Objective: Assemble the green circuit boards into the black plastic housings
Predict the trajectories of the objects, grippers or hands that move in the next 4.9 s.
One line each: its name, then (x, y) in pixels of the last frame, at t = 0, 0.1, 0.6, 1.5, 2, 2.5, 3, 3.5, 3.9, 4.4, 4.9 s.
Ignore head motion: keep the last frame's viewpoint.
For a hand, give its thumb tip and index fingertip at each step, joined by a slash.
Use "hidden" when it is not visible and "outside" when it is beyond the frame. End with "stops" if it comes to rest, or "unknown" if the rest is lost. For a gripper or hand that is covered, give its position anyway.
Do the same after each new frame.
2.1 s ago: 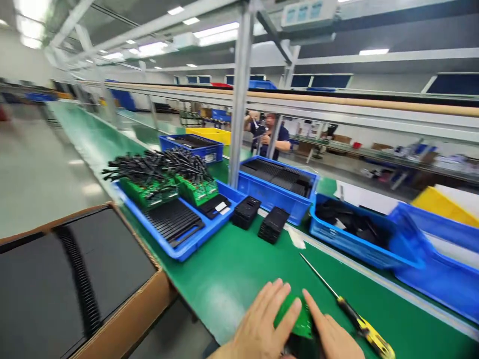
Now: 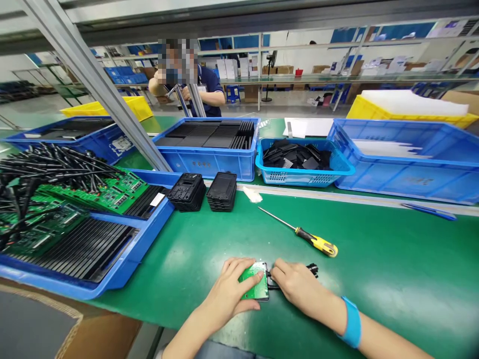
green circuit board with cables: (253, 281) (253, 281) (253, 280) (252, 282) (252, 283) (249, 282) (247, 283) (246, 279) (243, 279) (240, 273) (248, 285)
black plastic housing shell: (266, 285) (266, 285) (267, 286) (266, 287) (266, 286) (266, 283) (229, 284) (230, 283) (230, 283) (231, 274) (256, 269)
yellow and black screwdriver: (300, 231) (300, 231) (300, 231) (300, 231) (300, 231) (300, 231) (294, 232) (280, 249) (258, 260) (239, 290) (280, 291)
left hand: (259, 309)/(263, 276) (261, 310)/(263, 276) (260, 296)/(263, 277) (260, 324)/(265, 281) (258, 320)/(263, 284) (258, 301)/(263, 283) (278, 337)/(264, 283) (295, 346)/(264, 283) (294, 339)/(266, 277) (292, 332)/(276, 279) (252, 321)/(255, 261)
right hand: (277, 273)/(276, 279) (275, 274)/(276, 280) (273, 288)/(271, 292) (276, 292)/(267, 288) (276, 287)/(267, 288) (287, 307)/(267, 288) (292, 240)/(300, 242) (256, 255)/(262, 261) (227, 263)/(229, 267) (221, 300)/(221, 307) (254, 295)/(254, 303)

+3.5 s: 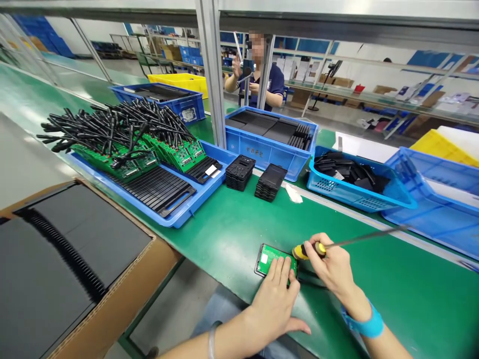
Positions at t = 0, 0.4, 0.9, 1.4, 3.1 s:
green circuit board with cables: (275, 263) (272, 262) (270, 256) (283, 267) (322, 251)
black plastic housing shell: (260, 260) (260, 260) (262, 253) (293, 256) (307, 253)
yellow and black screwdriver: (326, 247) (305, 248) (286, 264) (328, 280) (339, 250)
left hand: (313, 336)/(293, 272) (314, 330)/(297, 268) (313, 324)/(307, 274) (280, 298)/(295, 250) (256, 217)/(264, 216)
right hand: (305, 244)/(307, 250) (279, 240)/(279, 244) (272, 266)/(272, 271) (302, 274)/(301, 280) (335, 257)/(307, 252)

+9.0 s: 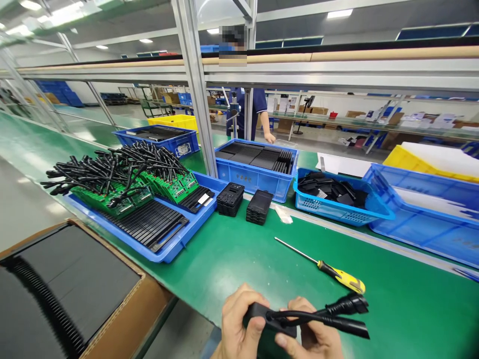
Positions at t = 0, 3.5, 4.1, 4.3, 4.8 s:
black plastic housing shell: (268, 321) (449, 303) stops
black plastic housing cover: (266, 328) (449, 301) stops
left hand: (263, 324)/(268, 311) (251, 277)/(258, 279) (266, 292)/(268, 292) (266, 291)/(267, 302) (266, 292)/(270, 292)
right hand: (277, 338)/(279, 323) (294, 292)/(284, 285) (292, 278)/(292, 287) (292, 280)/(292, 292) (272, 282)/(271, 286)

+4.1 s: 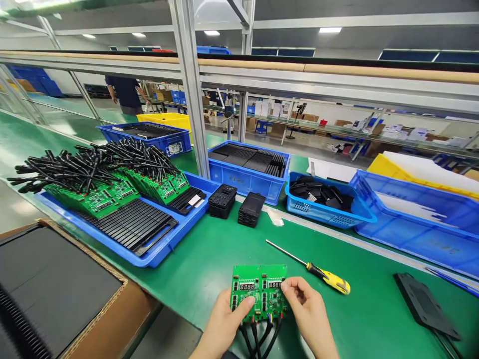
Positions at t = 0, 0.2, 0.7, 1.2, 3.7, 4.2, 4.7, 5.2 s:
green circuit board with cables: (247, 293) (246, 292) (247, 293) (243, 285) (208, 248) stops
green circuit board with cables: (275, 292) (274, 291) (273, 285) (269, 286) (225, 270) stops
double green circuit board panel: hidden hidden hidden hidden (151, 180) (224, 211) (269, 298) (265, 293)
small clear protective film: hidden hidden (250, 290) (266, 236) hidden hidden hidden hidden
left hand: (256, 295)/(258, 295) (256, 295)/(257, 306) (257, 296)/(260, 295) (252, 283)/(256, 283) (185, 177)/(182, 171) (188, 210)/(189, 214) (251, 289)/(255, 286) (262, 298)/(259, 286)
right hand: (282, 281)/(282, 290) (282, 282)/(282, 294) (263, 285)/(261, 289) (271, 239)/(270, 244) unknown

